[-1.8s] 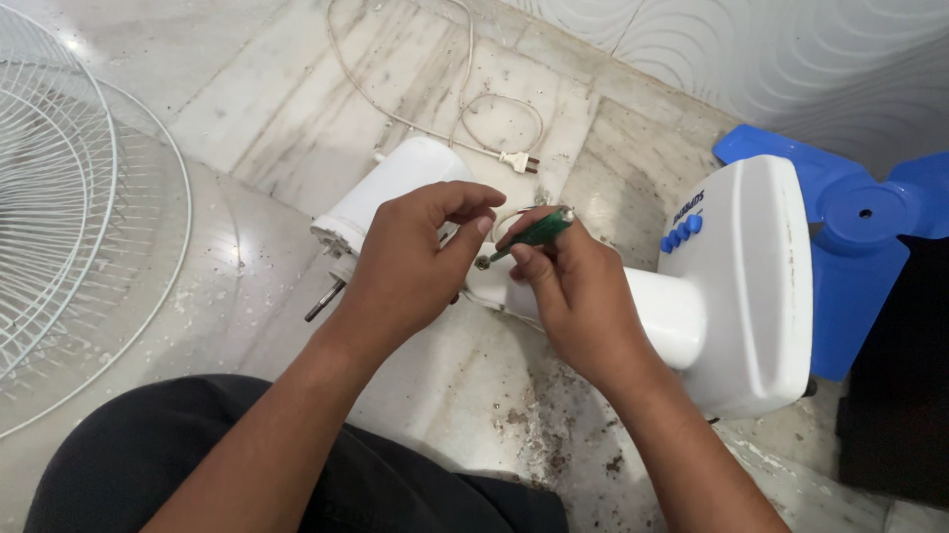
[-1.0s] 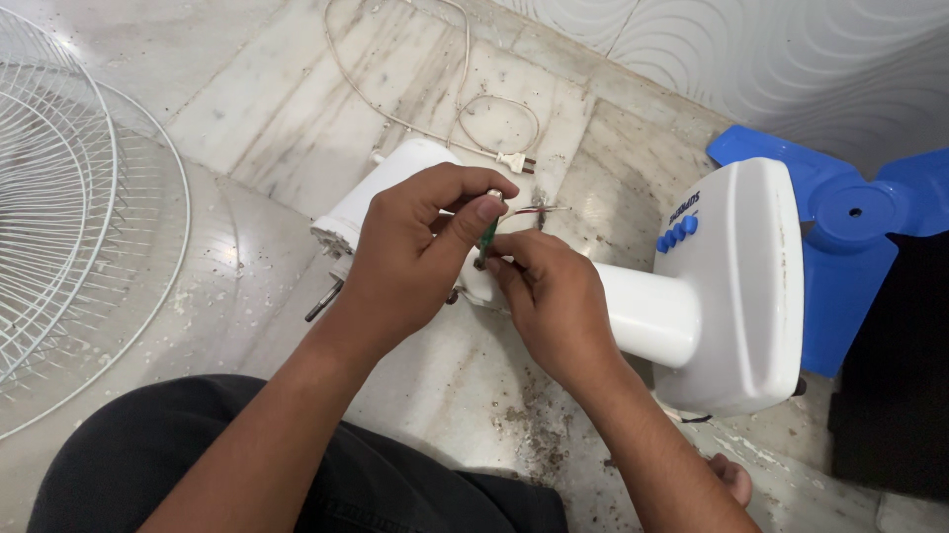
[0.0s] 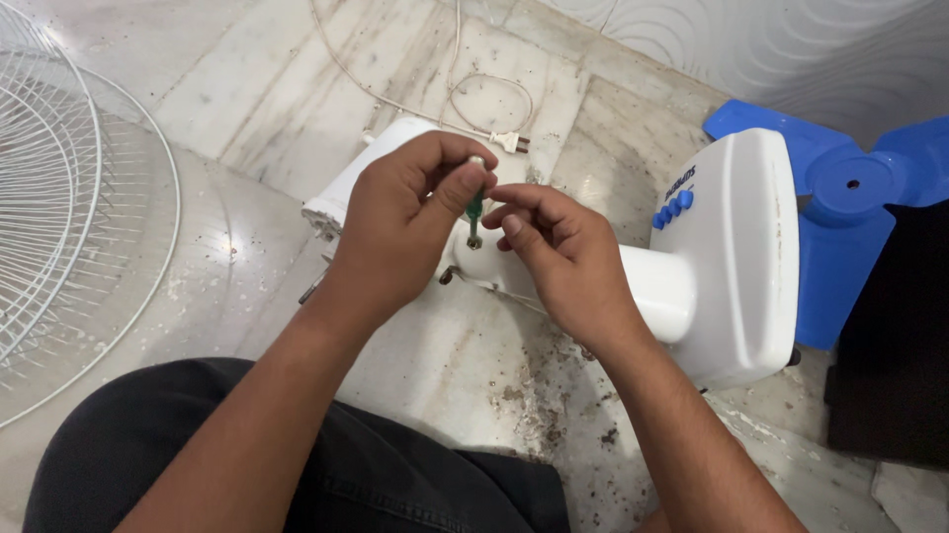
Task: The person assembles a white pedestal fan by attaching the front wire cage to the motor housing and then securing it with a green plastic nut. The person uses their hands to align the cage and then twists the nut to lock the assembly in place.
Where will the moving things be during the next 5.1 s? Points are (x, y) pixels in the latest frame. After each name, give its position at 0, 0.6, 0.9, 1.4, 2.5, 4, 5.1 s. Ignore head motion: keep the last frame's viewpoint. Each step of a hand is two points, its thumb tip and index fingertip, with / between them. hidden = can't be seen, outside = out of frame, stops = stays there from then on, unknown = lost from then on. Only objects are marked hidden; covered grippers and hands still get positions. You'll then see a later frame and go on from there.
green-handled screwdriver: (474, 203) (487, 206) (491, 203) (484, 201) (492, 199) stops
left hand: (479, 167)/(494, 163) (489, 194)/(507, 171) (498, 197)/(513, 174) (485, 190)/(508, 177) (494, 200)/(511, 178) (504, 213)/(490, 193) (500, 219)/(501, 203)
right hand: (505, 222)/(488, 194) (510, 217)/(495, 190) (503, 220)/(495, 194) (505, 222)/(495, 191) (498, 230)/(492, 196) (504, 232)/(494, 202) (511, 210)/(516, 149)

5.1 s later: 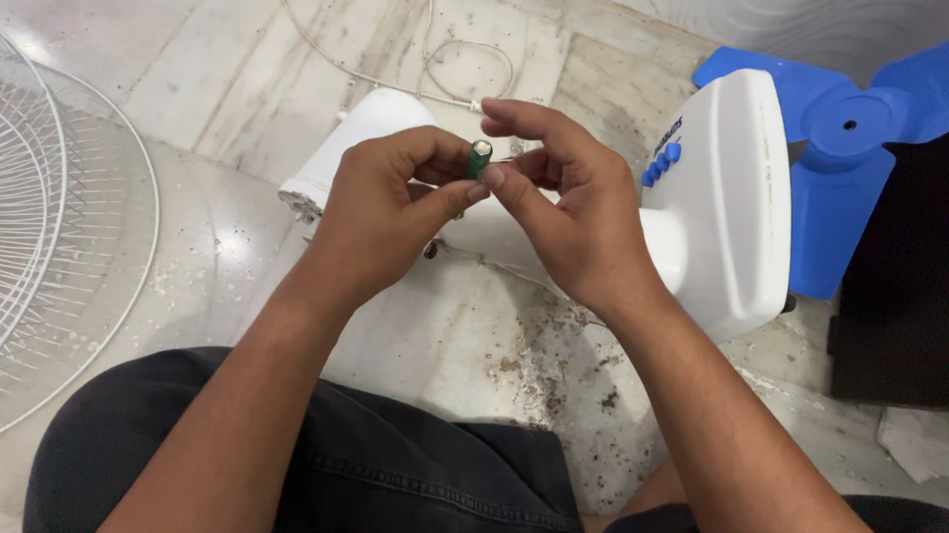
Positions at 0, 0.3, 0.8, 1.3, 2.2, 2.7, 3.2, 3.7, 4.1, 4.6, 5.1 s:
green-handled screwdriver: (474, 166) (473, 186) (471, 187) (475, 184) (468, 173) (481, 177) (480, 174) (457, 177) (473, 176) (463, 177) (481, 170)
left hand: (479, 186)/(480, 169) (469, 210)/(478, 188) (468, 209)/(470, 202) (473, 208)/(463, 198) (474, 199)/(476, 194) (474, 203)/(485, 183) (470, 202)/(485, 180) (471, 200)/(463, 190) (472, 208)/(479, 184) (472, 202)/(467, 195) (484, 192)/(483, 155)
right hand: (488, 175)/(489, 109) (485, 168)/(464, 139) (481, 165)/(470, 140) (459, 174)/(475, 154) (463, 189)/(457, 147) (493, 170)/(474, 136) (470, 176)/(480, 149) (459, 196)/(457, 147) (476, 187)/(473, 163) (467, 197)/(445, 142) (476, 181)/(480, 151)

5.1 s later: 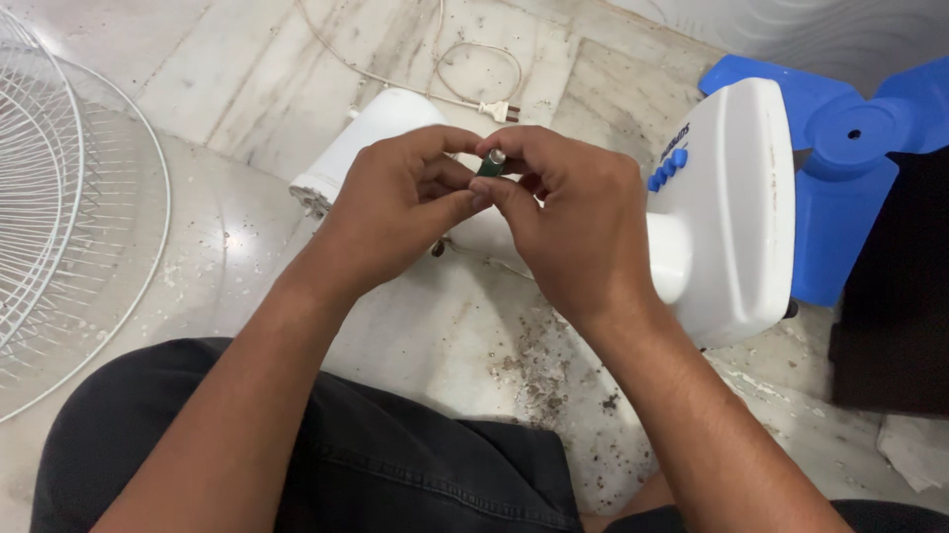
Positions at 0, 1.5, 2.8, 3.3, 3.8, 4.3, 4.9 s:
left hand: (491, 189)/(491, 152) (483, 196)/(474, 196) (477, 198)/(462, 176) (488, 202)/(466, 185) (476, 189)/(465, 183) (470, 185)/(481, 171) (468, 189)/(482, 182)
right hand: (484, 178)/(489, 149) (482, 187)/(482, 139) (492, 170)/(462, 132) (497, 174)/(473, 149) (482, 163)/(474, 131) (487, 159)/(495, 124) (470, 173)/(498, 145)

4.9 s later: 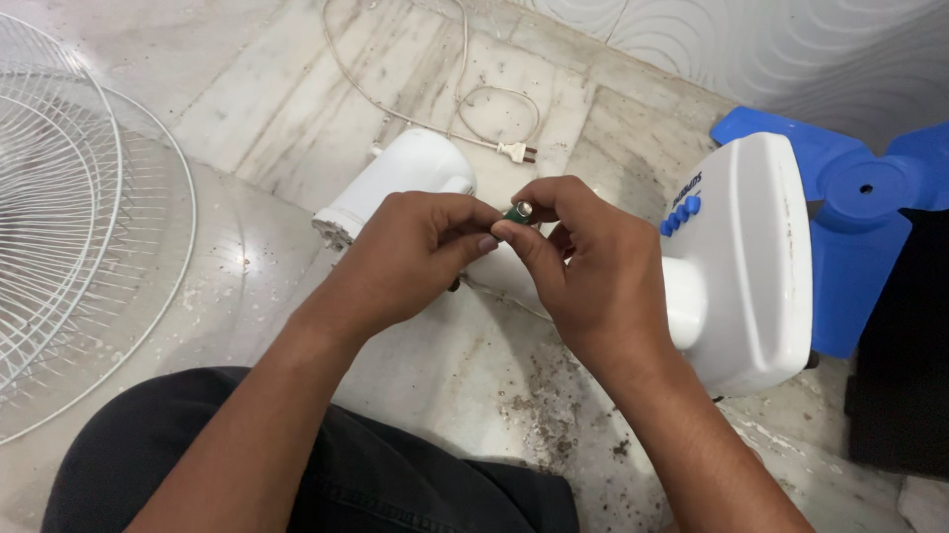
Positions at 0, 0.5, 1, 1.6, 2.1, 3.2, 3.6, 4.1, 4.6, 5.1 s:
green-handled screwdriver: (515, 218) (511, 224) (498, 234) (511, 222) (498, 212) (500, 224) (517, 222) (506, 223) stops
left hand: (496, 241)/(508, 234) (504, 241)/(520, 213) (499, 248)/(492, 239) (499, 244)/(511, 230) (487, 239)/(499, 231) (512, 246)/(499, 231) (506, 245)/(514, 231) (501, 247)/(514, 236) (502, 239)/(509, 218) (507, 243)/(494, 223)
right hand: (500, 228)/(527, 203) (514, 224)/(521, 200) (515, 239)/(488, 209) (498, 233)/(519, 207) (507, 239)/(503, 173) (494, 232)/(499, 205) (504, 235)/(523, 204) (522, 227)/(512, 200) (523, 218)/(520, 189) (518, 219)/(518, 191)

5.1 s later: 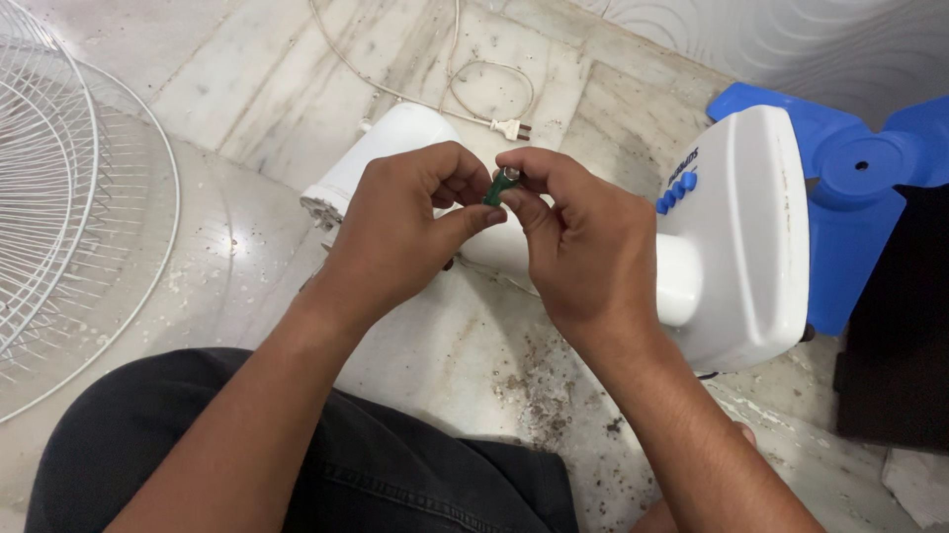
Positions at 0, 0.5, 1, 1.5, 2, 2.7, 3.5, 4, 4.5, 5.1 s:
left hand: (500, 215)/(486, 195) (489, 210)/(486, 191) (498, 212)/(495, 187) (493, 209)/(489, 198) (493, 219)/(498, 212) (494, 217)/(497, 204) (504, 217)/(479, 212) (497, 223)/(510, 208) (490, 220)/(498, 209) (491, 211)/(500, 195)
right hand: (511, 189)/(511, 158) (500, 210)/(495, 152) (505, 188)/(511, 157) (493, 196)/(471, 151) (507, 190)/(504, 155) (505, 189)/(501, 139) (490, 206)/(479, 160) (501, 205)/(482, 154) (496, 184)/(507, 156) (506, 187)/(498, 161)

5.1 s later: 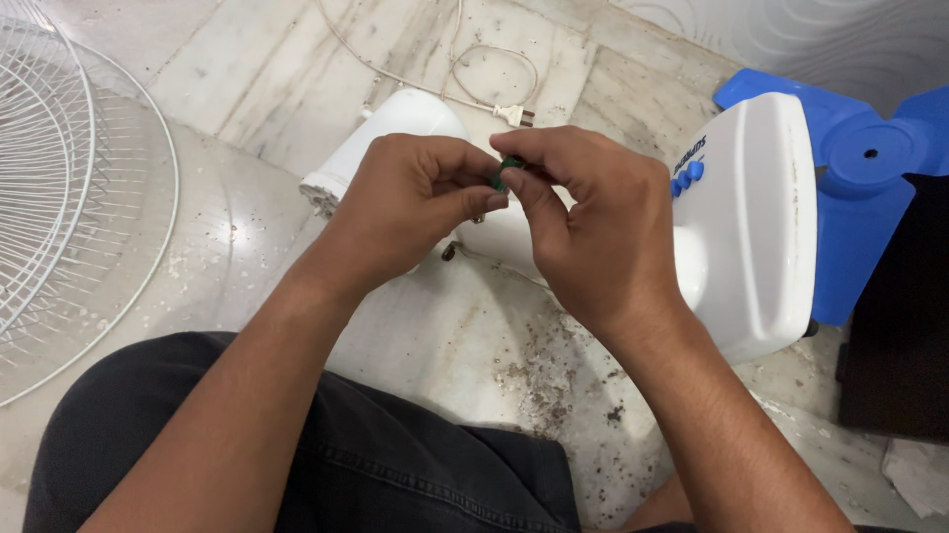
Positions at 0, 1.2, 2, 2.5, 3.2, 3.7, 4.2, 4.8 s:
left hand: (496, 195)/(505, 180) (507, 211)/(512, 190) (507, 200)/(506, 197) (492, 204)/(507, 185) (509, 200)/(479, 202) (492, 208)/(505, 198) (494, 215)/(502, 199) (499, 195)/(505, 190)
right hand: (512, 170)/(504, 143) (512, 178)/(485, 158) (501, 175)/(509, 148) (510, 173)/(509, 139) (493, 189)/(516, 148) (518, 177)/(522, 152) (506, 174)/(524, 170) (494, 179)/(522, 145)

